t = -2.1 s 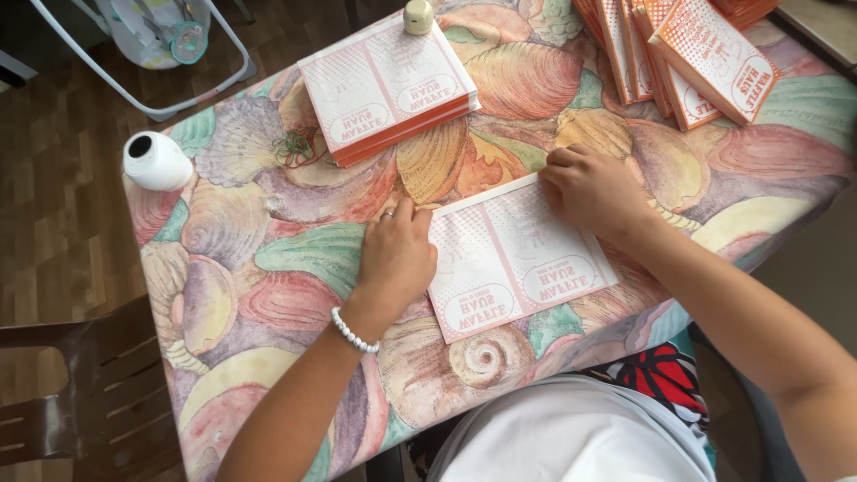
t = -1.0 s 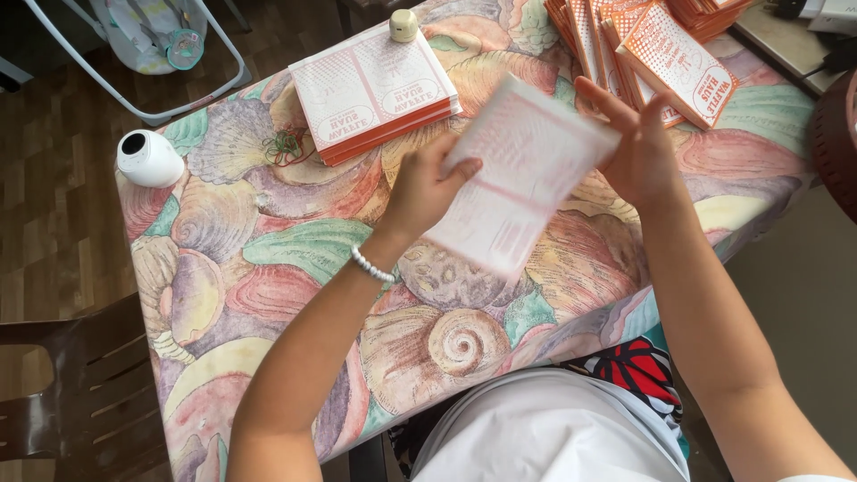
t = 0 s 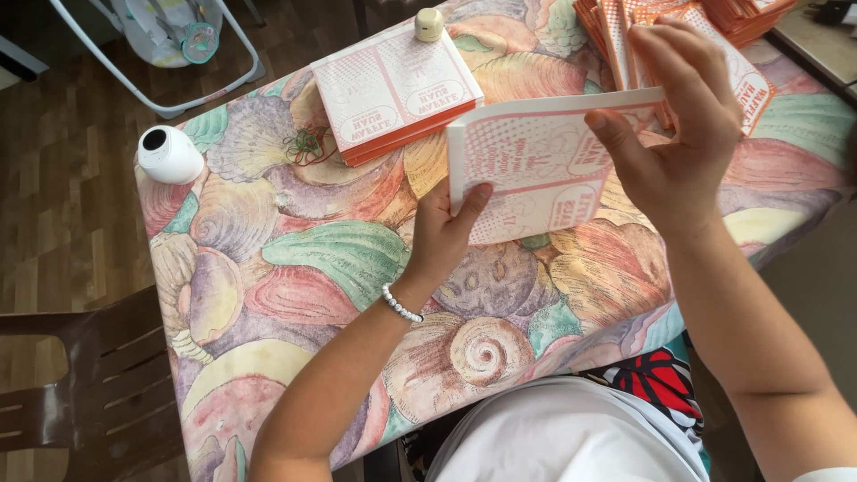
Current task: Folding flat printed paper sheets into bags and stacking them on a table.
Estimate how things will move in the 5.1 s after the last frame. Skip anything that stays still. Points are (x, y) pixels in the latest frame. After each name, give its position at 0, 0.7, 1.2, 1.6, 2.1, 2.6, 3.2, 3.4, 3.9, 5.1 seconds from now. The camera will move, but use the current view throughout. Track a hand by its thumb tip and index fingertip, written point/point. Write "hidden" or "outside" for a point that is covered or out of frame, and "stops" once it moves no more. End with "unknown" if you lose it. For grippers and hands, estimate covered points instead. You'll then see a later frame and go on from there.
orange and white printed paper bag sheet: (538, 167) (534, 206) (514, 255) (513, 256) (511, 255) (511, 257) (511, 258) (512, 258) (517, 260) (518, 263)
left hand: (487, 190)/(487, 199) (505, 226)/(488, 236) (443, 247)/(430, 217) (444, 245)/(426, 204) (442, 244)/(425, 206) (443, 244)/(427, 207) (444, 244)/(426, 205) (443, 241)/(435, 192) (449, 246)/(451, 198) (459, 225)/(479, 192)
right hand: (591, 114)/(636, 39) (463, 106)/(470, 114) (435, 195)/(433, 191) (435, 195)/(435, 192) (439, 201)/(439, 198) (464, 203)/(468, 207) (458, 206)/(458, 209) (460, 202)/(462, 211) (499, 193)/(496, 200) (536, 195)/(501, 191)

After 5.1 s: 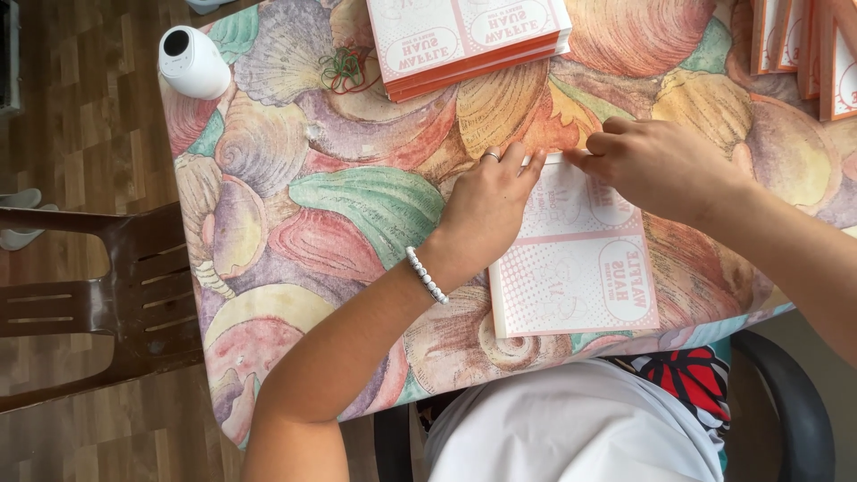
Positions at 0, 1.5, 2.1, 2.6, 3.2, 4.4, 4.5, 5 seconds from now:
orange and white printed paper bag sheet: (572, 241) (568, 240) (568, 225) (588, 108) (581, 142) (556, 133) (548, 138) (539, 136)
left hand: (510, 188)/(542, 151) (509, 173)/(523, 162) (506, 150)/(505, 154) (502, 125)/(505, 108) (479, 99)/(485, 98) (504, 111)/(490, 69) (495, 98)/(471, 73) (510, 112)/(497, 104)
right hand: (611, 163)/(568, 152) (577, 170)/(569, 169) (628, 110)/(619, 92) (618, 109)/(629, 74) (638, 108)/(637, 106) (584, 86)/outside (597, 83)/(601, 1) (589, 72)/(591, 56)

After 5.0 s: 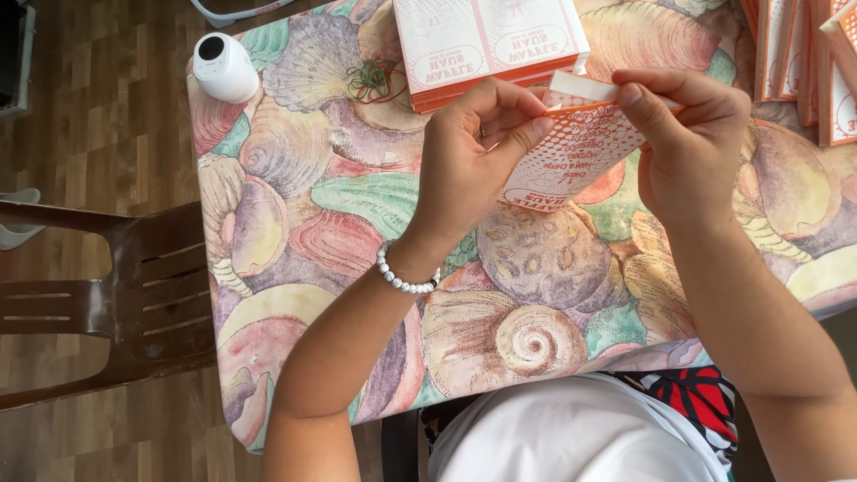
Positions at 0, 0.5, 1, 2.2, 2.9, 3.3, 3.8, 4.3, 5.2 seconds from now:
orange and white printed paper bag sheet: (573, 147) (566, 163) (565, 165) (534, 143) (536, 144) (549, 142) (548, 154) (623, 193) (590, 191)
left hand: (551, 122)/(540, 114) (550, 118)/(545, 78) (548, 116)/(550, 101) (525, 99)/(526, 96) (498, 93)/(490, 76) (518, 100)/(517, 88) (512, 100)/(508, 85) (547, 144)/(548, 137) (527, 212)/(538, 189)
right hand: (620, 91)/(621, 77) (589, 128)/(602, 105) (587, 128)/(599, 107) (564, 182)/(588, 155) (604, 152)/(622, 102) (630, 128)/(646, 115) (626, 140)/(654, 114) (640, 81)/(655, 67) (548, 250)/(546, 247)

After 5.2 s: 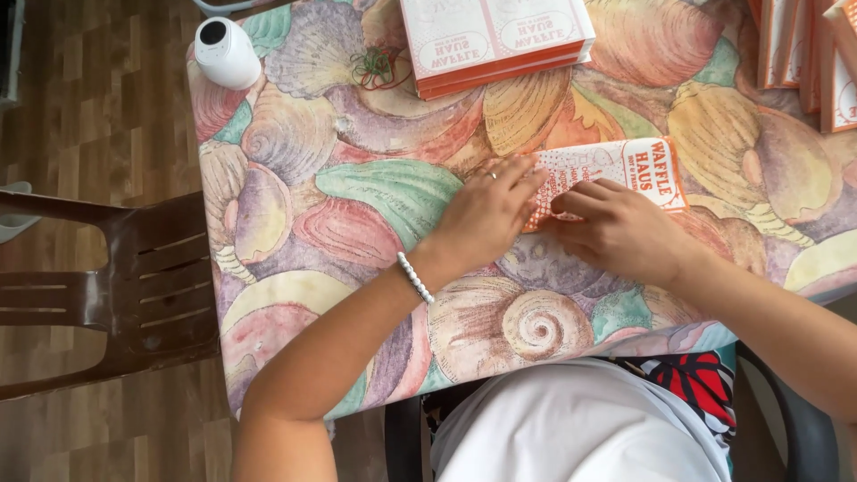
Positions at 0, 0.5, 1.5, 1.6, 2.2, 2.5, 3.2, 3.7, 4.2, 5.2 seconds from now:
orange and white printed paper bag sheet: (596, 177) (594, 174) (599, 182) (602, 181) (601, 182) (592, 187) (594, 187) (593, 189) (584, 181) (637, 150)
left hand: (532, 199)/(543, 175) (534, 213)/(545, 175) (535, 227)/(545, 170) (537, 226)/(546, 168) (537, 225)/(544, 167) (541, 229)/(545, 170) (536, 230)/(546, 173) (539, 225)/(556, 178) (537, 226)/(553, 179) (554, 229)/(554, 140)
right hand: (554, 235)/(552, 233) (558, 231)/(549, 229) (591, 251)/(570, 231) (571, 250)/(555, 235) (633, 242)/(632, 233) (601, 194)/(578, 172) (668, 157)/(657, 154) (644, 238)/(635, 236) (584, 184)/(561, 156) (670, 113)/(666, 115)

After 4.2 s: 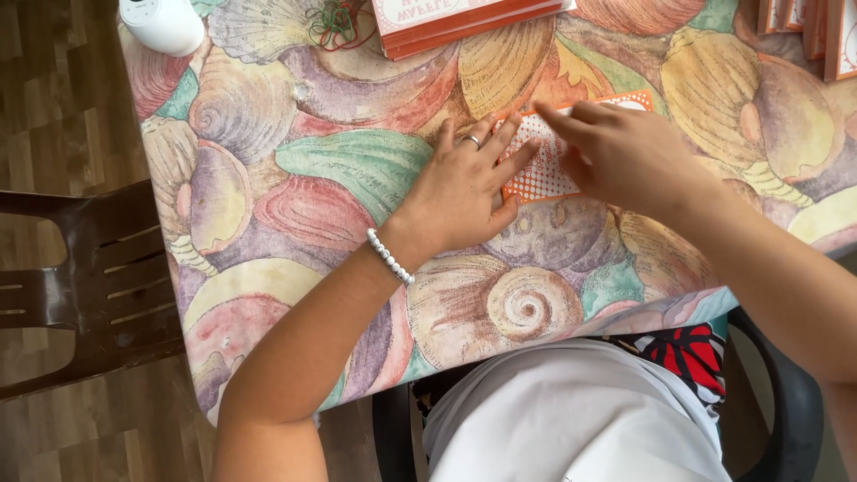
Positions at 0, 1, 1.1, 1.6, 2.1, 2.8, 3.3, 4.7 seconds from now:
orange and white printed paper bag sheet: (569, 145) (627, 109) (649, 87) outside outside stops
left hand: (520, 198)/(537, 145) (537, 201)/(535, 99) (540, 197)/(532, 94) (448, 56)/(439, 2) (412, 20)/(419, 16) (411, 3)/outside (413, 2)/outside (409, 14)/(406, 8)
right hand: (570, 149)/(544, 118) (663, 64)/(658, 67) (693, 48)/(688, 49) outside (457, 17)/outside (445, 8)/(451, 6) outside outside

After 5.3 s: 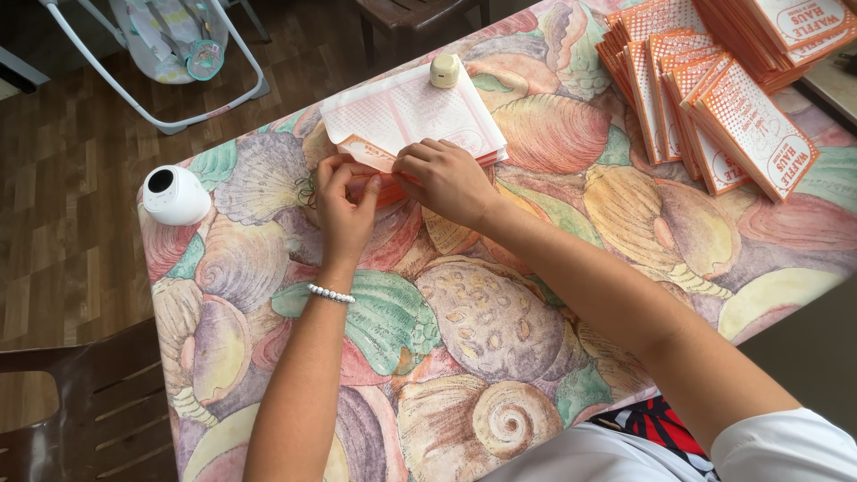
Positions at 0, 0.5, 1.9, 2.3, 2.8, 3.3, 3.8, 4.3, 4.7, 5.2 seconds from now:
orange and white printed paper bag sheet: (412, 114) (414, 119) (392, 160) (447, 146) (480, 171) (485, 174) (485, 172) (483, 172) (487, 170) (468, 191)
left hand: (380, 180)/(376, 177) (373, 169)/(333, 166) (324, 174)/(314, 199) (361, 163)/(362, 157) (393, 189)/(391, 210) (391, 198)/(399, 214) (394, 202)/(395, 190) (399, 203)/(409, 207) (403, 204)/(404, 192) (400, 209)/(408, 206)
right hand: (396, 179)/(400, 174) (408, 159)/(387, 135) (465, 72)/(446, 73) (485, 141)/(497, 121) (527, 172)/(541, 150) (534, 169)/(542, 148) (533, 169)/(542, 152) (531, 173)/(540, 153) (532, 173)/(536, 164) (433, 167)/(433, 117)

